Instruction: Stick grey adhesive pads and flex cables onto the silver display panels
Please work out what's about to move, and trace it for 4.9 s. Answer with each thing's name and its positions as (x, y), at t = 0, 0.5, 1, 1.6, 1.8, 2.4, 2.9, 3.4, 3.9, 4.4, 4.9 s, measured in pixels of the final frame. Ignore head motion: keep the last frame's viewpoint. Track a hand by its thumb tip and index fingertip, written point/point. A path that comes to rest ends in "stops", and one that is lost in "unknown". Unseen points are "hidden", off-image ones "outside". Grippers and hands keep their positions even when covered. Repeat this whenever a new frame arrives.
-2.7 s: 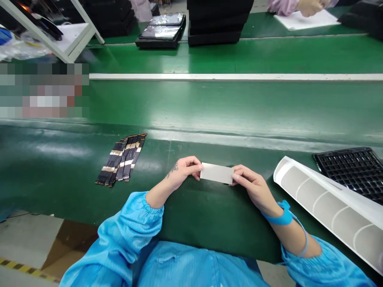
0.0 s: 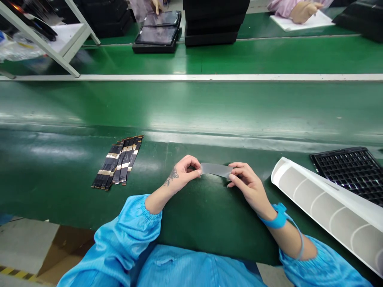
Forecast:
left hand: (205, 172)/(199, 170) (204, 169)/(199, 171) (205, 170)/(200, 171) (206, 175)/(202, 179) (206, 174)/(203, 177) (205, 173)/(207, 168) (205, 174)/(208, 173) (205, 174)/(205, 177) (205, 173)/(208, 161) (205, 172)/(208, 159) (205, 172)/(207, 155)
right hand: (230, 175)/(229, 178) (231, 175)/(229, 180) (230, 176)/(228, 179) (229, 177)/(224, 173) (229, 177)/(224, 175) (230, 177)/(225, 175) (229, 178)/(225, 169) (230, 178)/(225, 167) (230, 178)/(227, 173) (229, 179)/(230, 180) (229, 179)/(227, 176)

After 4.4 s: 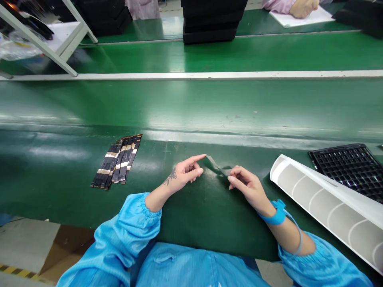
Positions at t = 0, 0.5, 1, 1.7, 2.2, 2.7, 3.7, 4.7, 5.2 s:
grey adhesive pad: (217, 167) (217, 163) (218, 159) (217, 166) (220, 166) (218, 167) (218, 158) (213, 166) (216, 167)
left hand: (203, 170)/(207, 157) (204, 170)/(206, 153) (205, 172)/(208, 161) (206, 174)/(209, 161) (206, 175)/(210, 169) (207, 176)/(210, 177) (207, 176)/(212, 164) (207, 175)/(210, 155) (208, 177)/(209, 175)
right hand: (228, 177)/(229, 178) (228, 177)/(226, 173) (228, 177)/(225, 170) (228, 177)/(226, 174) (228, 178)/(224, 173) (228, 178)/(221, 167) (225, 180)/(218, 168) (223, 180)/(217, 175) (224, 180)/(221, 175)

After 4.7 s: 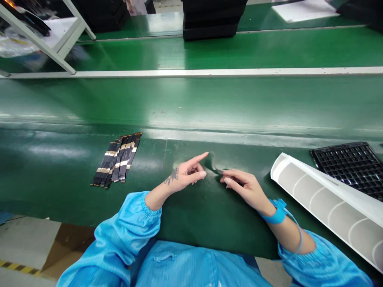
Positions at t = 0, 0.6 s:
left hand: (207, 174)/(210, 154) (208, 176)/(209, 173)

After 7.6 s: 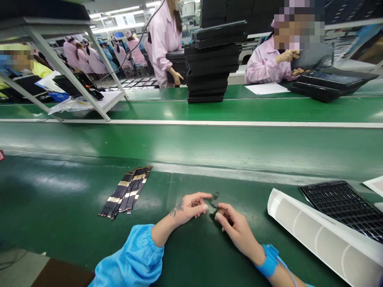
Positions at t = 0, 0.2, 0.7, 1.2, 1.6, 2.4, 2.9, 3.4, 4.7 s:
grey adhesive pad: (215, 199) (217, 189) (210, 199) (216, 193) (215, 193) (214, 191) (224, 193) (224, 194) (221, 186)
left hand: (209, 207)/(213, 197) (209, 207)/(213, 196) (208, 203)/(208, 186) (209, 205)/(212, 197) (208, 204)/(210, 193) (207, 203)/(209, 188) (208, 212)/(211, 191) (207, 212)/(207, 188) (226, 233)/(219, 194)
right hand: (217, 213)/(213, 208) (218, 213)/(214, 197) (218, 212)/(211, 210) (228, 208)/(213, 201) (228, 207)/(213, 202) (228, 207)/(213, 201) (223, 213)/(233, 192) (223, 212)/(233, 193) (218, 212)/(216, 191)

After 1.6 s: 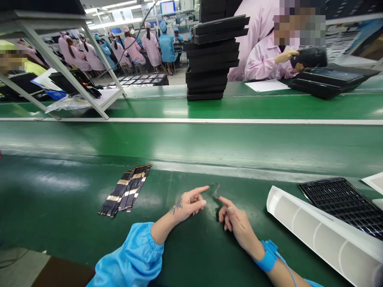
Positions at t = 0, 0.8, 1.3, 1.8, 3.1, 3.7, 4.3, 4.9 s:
grey adhesive pad: (215, 191) (214, 189) (223, 191) (223, 192) (221, 184) stops
left hand: (207, 202)/(210, 191) (207, 201)/(208, 186) (208, 210)/(211, 189) (207, 210)/(207, 186) (225, 230)/(219, 192) (220, 220)/(206, 182) (223, 226)/(218, 193) (224, 226)/(222, 194)
right hand: (227, 205)/(213, 199) (227, 204)/(213, 199) (223, 211)/(233, 190) (223, 210)/(232, 191) (218, 209)/(215, 189) (222, 207)/(233, 186) (219, 208)/(220, 187) (218, 208)/(215, 191)

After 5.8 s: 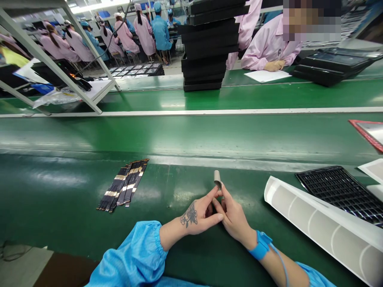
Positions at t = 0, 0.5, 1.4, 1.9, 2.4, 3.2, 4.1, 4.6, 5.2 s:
left hand: (222, 217)/(219, 186) (222, 218)/(218, 185) (222, 217)/(216, 183) (221, 218)/(218, 185) (222, 218)/(220, 188) (223, 218)/(222, 190) (223, 218)/(221, 188) (221, 218)/(218, 186) (210, 200)/(209, 187)
right hand: (216, 200)/(217, 180) (215, 201)/(213, 183) (216, 202)/(214, 182) (216, 202)/(215, 182) (216, 201)/(216, 182) (219, 200)/(226, 179) (217, 199)/(218, 181) (217, 199)/(215, 184) (226, 195)/(226, 187)

